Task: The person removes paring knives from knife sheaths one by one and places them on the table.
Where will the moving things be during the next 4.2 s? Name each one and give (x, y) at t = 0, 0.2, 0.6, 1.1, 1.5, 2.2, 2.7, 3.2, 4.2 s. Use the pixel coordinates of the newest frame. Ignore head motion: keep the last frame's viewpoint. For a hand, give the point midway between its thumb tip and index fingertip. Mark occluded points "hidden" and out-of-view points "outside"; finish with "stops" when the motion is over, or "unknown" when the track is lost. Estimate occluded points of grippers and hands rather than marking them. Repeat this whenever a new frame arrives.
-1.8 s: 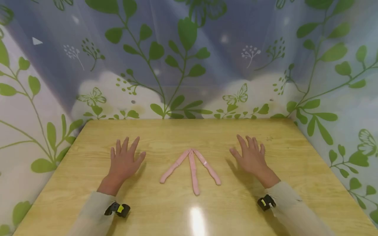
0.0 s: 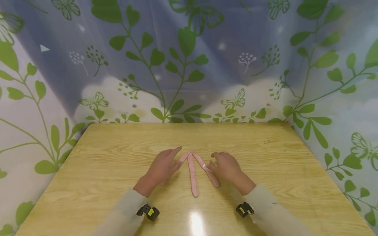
pink knife sheath: (199, 159) (199, 159) (199, 159) (199, 159) (200, 161) (201, 161) (202, 160) (201, 158) (200, 150)
left hand: (182, 154) (189, 155) (196, 158) (199, 160) (199, 164) (200, 164) (201, 164) (200, 161) (200, 152)
right hand: (209, 158) (208, 161) (208, 164) (209, 170) (209, 173) (210, 175) (208, 174) (207, 171) (203, 167)

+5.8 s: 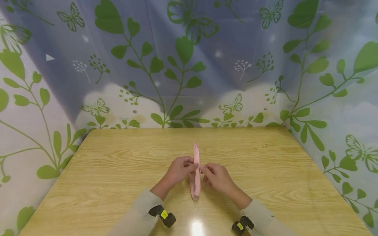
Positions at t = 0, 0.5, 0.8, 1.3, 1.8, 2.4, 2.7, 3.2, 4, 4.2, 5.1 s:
left hand: (198, 162) (201, 162) (202, 165) (201, 165) (201, 167) (201, 171) (202, 171) stops
right hand: (199, 168) (200, 158) (201, 157) stops

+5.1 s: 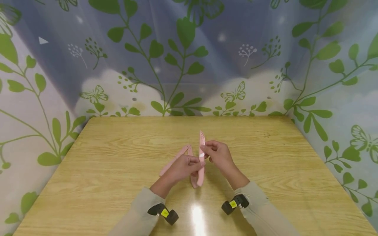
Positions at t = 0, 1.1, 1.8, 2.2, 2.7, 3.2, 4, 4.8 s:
left hand: (204, 163) (204, 166) (203, 167) (204, 167) (202, 167) (203, 168) (204, 168) (204, 172)

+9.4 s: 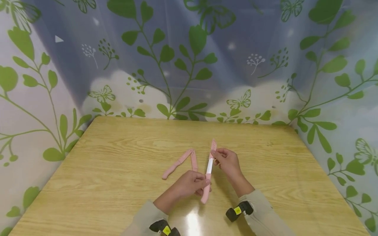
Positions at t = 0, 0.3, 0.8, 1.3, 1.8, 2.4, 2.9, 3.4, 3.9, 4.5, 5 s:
pink-handled paring knife: (209, 176) (208, 176) (209, 177) (212, 177) (219, 178) (220, 179) (219, 179) (220, 179) (221, 180) (221, 180) (226, 179)
pink knife sheath: (213, 149) (213, 147) (216, 146) (227, 144) (230, 147) (233, 156) (239, 164) (238, 166) (241, 169) stops
left hand: (210, 180) (209, 179) (210, 181) (213, 181) (218, 181) (218, 182) (216, 182) (218, 182) (219, 184) (220, 182) (224, 182)
right hand: (211, 150) (211, 149) (216, 147) (224, 145) (226, 148) (232, 156) (237, 163) (236, 166) (240, 171) stops

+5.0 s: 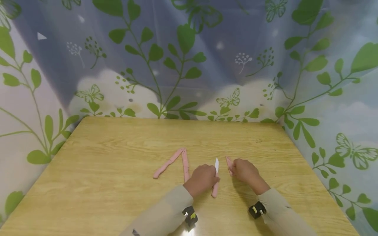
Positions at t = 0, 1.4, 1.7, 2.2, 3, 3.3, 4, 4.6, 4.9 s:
left hand: (215, 179) (216, 180) (214, 181) (213, 179) (213, 178) (213, 180) (213, 180) (212, 177) (212, 171)
right hand: (230, 167) (232, 156) (231, 156) (228, 158) (224, 162) (219, 170) (218, 171) (218, 173) (216, 176)

